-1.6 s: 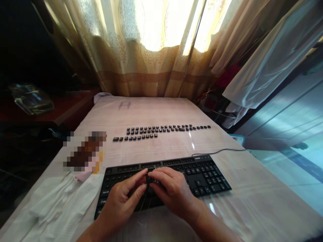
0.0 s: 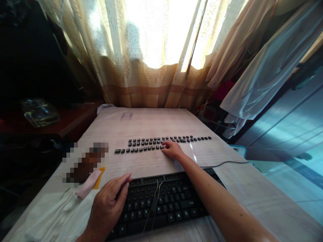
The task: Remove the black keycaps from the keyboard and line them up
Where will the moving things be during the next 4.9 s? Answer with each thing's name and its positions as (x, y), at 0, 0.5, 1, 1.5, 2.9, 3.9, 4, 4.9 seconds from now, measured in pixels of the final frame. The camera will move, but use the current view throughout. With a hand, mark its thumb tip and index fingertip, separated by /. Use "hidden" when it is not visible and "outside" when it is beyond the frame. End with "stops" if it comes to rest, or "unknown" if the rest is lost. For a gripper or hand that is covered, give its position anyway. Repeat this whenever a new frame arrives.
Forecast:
wire keycap puller with black handle: (154, 204) (154, 204) (154, 204) (154, 204) (192, 160) (170, 176) stops
left hand: (127, 185)/(131, 175) (122, 182)/(126, 173) (120, 179)/(123, 171) (127, 194)/(127, 180) outside (173, 234)/(180, 221) (173, 233)/(181, 221) (173, 231)/(181, 221)
right hand: (163, 150)/(161, 145) (162, 167)/(158, 167) (169, 196)/(162, 193) (158, 192)/(157, 198) (185, 164)/(183, 159) (168, 183)/(164, 182) stops

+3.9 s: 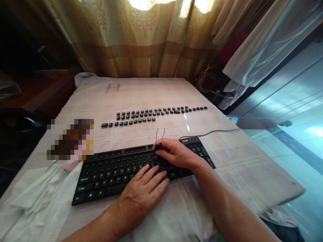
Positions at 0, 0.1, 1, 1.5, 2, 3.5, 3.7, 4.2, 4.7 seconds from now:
wire keycap puller with black handle: (158, 146) (158, 147) (159, 147) (159, 144) (161, 143) (166, 135) (167, 135) (165, 138) (159, 148)
black keycap: hidden hidden hidden hidden (156, 161) (158, 152) (159, 151) (156, 154) (149, 164)
left hand: (161, 191)/(168, 182) (161, 191)/(168, 182) (160, 190)/(169, 181) (160, 189)/(169, 182) (160, 190)/(168, 182) (161, 190)/(168, 182) (161, 191)/(168, 182) (158, 184)/(163, 176) (150, 167)/(149, 162)
right hand: (158, 152)/(153, 152) (157, 152)/(153, 152) (156, 152)/(154, 154) (156, 149)/(155, 150) (157, 149)/(156, 149) (161, 141)/(160, 142) (163, 140)/(162, 140) (160, 143)/(159, 142) (154, 154)/(151, 154)

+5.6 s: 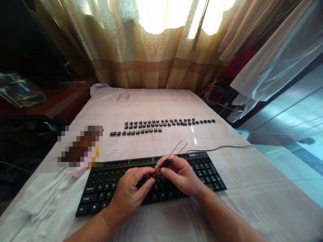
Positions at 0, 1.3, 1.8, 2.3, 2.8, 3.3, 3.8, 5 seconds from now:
wire keycap puller with black handle: (167, 163) (152, 180) stops
black keycap: (153, 175) (150, 171) (156, 166) (169, 151) (167, 153) (166, 153) (165, 154) (151, 178)
left hand: (151, 178)/(155, 172) (150, 174)/(150, 169) (143, 168)/(147, 164) (92, 152)/(93, 147) (85, 154)/(87, 151) (86, 153)/(88, 152) (88, 154)/(90, 152) (141, 186)/(146, 178)
right hand: (160, 170)/(158, 168) (155, 175)/(148, 168) (160, 168)/(155, 165) (170, 154)/(169, 151) (169, 156)/(167, 152) (168, 156)/(167, 153) (167, 157)/(166, 154) (156, 178)/(151, 175)

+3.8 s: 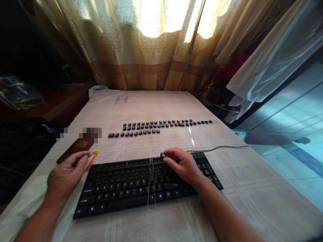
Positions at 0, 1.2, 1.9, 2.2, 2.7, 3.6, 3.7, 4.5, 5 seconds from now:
black keycap: (163, 155) (148, 179) (146, 184) (145, 184) (145, 185) (139, 183) (138, 183) (139, 184) (141, 183)
left hand: (86, 157)/(88, 155) (139, 187)/(143, 179) (141, 187)/(143, 185) (142, 188)/(143, 184) (142, 189)/(145, 183) (139, 190)/(143, 182) stops
right hand: (165, 158)/(164, 155) (154, 179)/(148, 176) (149, 187)/(146, 184) (148, 187)/(145, 181) (146, 189)/(146, 185) (152, 188)/(146, 184) (152, 187)/(146, 184) stops

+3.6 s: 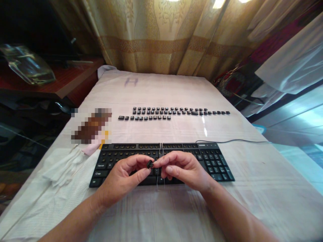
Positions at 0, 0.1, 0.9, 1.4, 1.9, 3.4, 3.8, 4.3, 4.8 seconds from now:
black keycap: (150, 164) (150, 164) (151, 165) (152, 165) (153, 167) (177, 118) (173, 118) stops
left hand: (150, 171)/(154, 164) (150, 171)/(154, 164) (151, 172)/(153, 165) (150, 171)/(152, 165) (148, 170)/(151, 165) (127, 153)/(132, 149) (120, 148)/(123, 143) (119, 147)/(122, 142) (116, 144)/(118, 140)
right hand: (165, 170)/(158, 166) (165, 170)/(158, 166) (165, 169)/(158, 166) (163, 168)/(158, 164) (157, 170)/(150, 164) (178, 121)/(176, 119) (174, 119)/(173, 116) (174, 119)/(172, 115) (177, 121)/(173, 118)

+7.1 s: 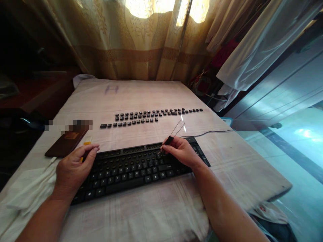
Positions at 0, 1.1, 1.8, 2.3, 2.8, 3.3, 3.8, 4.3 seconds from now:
wire keycap puller with black handle: (169, 141) (165, 148) (166, 151) (166, 148) (176, 139) (163, 153) (157, 156) (157, 153)
black keycap: hidden hidden (158, 157) (158, 157) (162, 151) (147, 167) (140, 172) (147, 177)
left hand: (95, 149)/(96, 146) (96, 149)/(97, 147) (96, 149)/(98, 147) (96, 149)/(98, 147) (96, 149)/(98, 147) (142, 174)/(143, 161) (141, 174)/(144, 169) (143, 179)/(147, 178)
right hand: (162, 147)/(163, 146) (161, 151)/(158, 153) (160, 153)/(156, 155) (160, 151)/(158, 155) (169, 143)/(165, 145) (155, 159)/(151, 162) (148, 163)/(144, 165) (150, 160)/(146, 166)

